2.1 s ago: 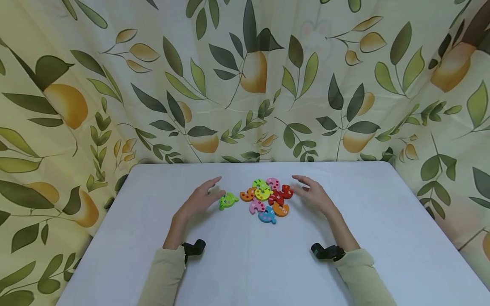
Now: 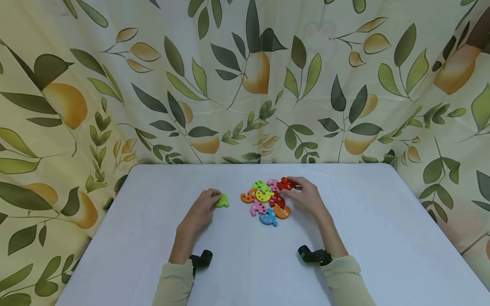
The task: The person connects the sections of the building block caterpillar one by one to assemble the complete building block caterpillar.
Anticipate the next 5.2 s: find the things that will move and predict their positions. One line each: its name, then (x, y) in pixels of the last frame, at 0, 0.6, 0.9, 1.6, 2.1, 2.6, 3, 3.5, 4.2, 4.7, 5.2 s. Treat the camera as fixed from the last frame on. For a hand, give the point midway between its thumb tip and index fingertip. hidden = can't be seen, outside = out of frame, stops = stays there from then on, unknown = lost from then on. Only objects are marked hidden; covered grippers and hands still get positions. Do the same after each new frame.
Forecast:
green caterpillar head block: (220, 201) (214, 198) (208, 196) (208, 195) (208, 195) (208, 195) (208, 194) (208, 194) (205, 190) stops
red caterpillar segment: (286, 184) (243, 191) (222, 198) (219, 198) (218, 198) (219, 198) (219, 198) (219, 199) (213, 201) stops
orange caterpillar segment: (248, 197) (248, 197) (248, 197) (248, 197) (248, 197) (248, 197) (248, 197) (248, 197) (242, 199) (239, 200) (236, 198)
left hand: (226, 199) (220, 198) (217, 195) (216, 194) (217, 195) stops
right hand: (292, 184) (248, 191) (228, 197) (224, 196) (224, 197) (224, 198) (223, 199) (224, 199) (245, 201) (244, 199) (240, 198)

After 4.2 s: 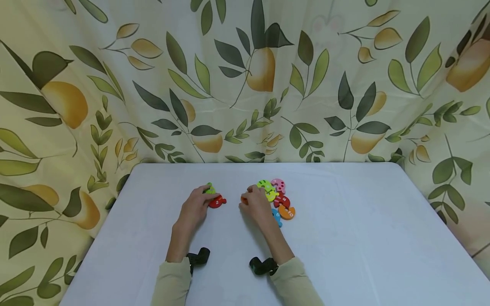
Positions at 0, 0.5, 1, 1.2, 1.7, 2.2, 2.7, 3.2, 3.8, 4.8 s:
orange caterpillar segment: (246, 200) (243, 200) (240, 199) (235, 198) (226, 200) stops
right hand: (249, 201) (247, 199) (244, 198) (238, 197) (230, 199) (230, 199) (229, 199) (230, 199) (230, 199) (234, 194)

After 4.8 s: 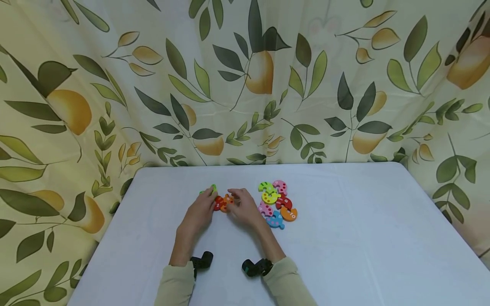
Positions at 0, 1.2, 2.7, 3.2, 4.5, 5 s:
orange caterpillar segment: (225, 204) (225, 204) (224, 204) (224, 204) (213, 207) (213, 207)
pink caterpillar segment: (266, 209) (266, 209) (261, 209) (257, 207) (224, 200) (223, 201)
right hand: (236, 197) (273, 189) (265, 208) (264, 209) (231, 200) (227, 201)

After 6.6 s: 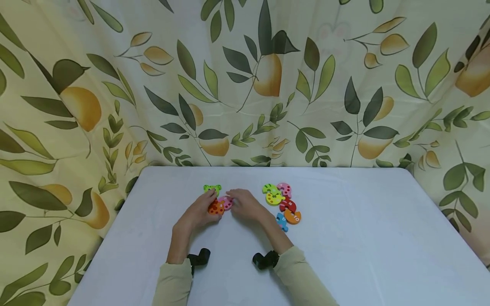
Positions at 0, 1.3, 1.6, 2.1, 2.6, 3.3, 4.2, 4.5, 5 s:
green caterpillar segment: (269, 189) (269, 189) (269, 190) (268, 190) (267, 189) (267, 188) (263, 188) (264, 188) (259, 186)
right hand: (239, 198) (280, 193) (278, 194) (278, 194) (276, 193) (275, 191) (275, 191) (275, 189) (265, 189)

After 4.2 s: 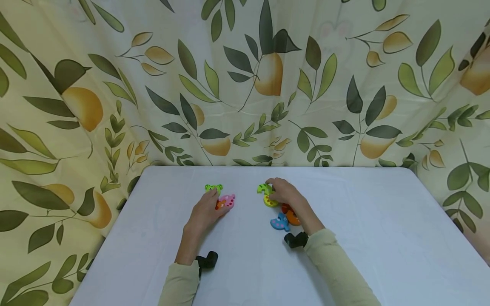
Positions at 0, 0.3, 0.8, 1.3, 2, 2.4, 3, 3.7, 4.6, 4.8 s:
green caterpillar segment: (264, 188) (265, 188) (260, 186) (240, 193) (237, 196) stops
right hand: (276, 190) (277, 189) (266, 189) (246, 193) (241, 198) (245, 198) (292, 193) (305, 192) (299, 198) (288, 210)

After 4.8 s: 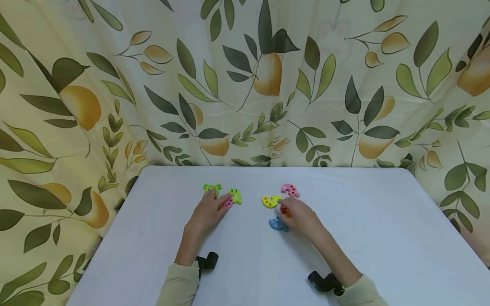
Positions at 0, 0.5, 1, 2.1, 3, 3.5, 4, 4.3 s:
blue caterpillar segment: (278, 224) (271, 228) (267, 227) (241, 201) (241, 202) stops
left hand: (238, 200) (240, 201) (241, 200) (240, 200) (239, 200) (239, 200) (244, 198) (250, 202)
right hand: (286, 210) (278, 233) (271, 229) (247, 200) (247, 201) (247, 201) (266, 192) (272, 204)

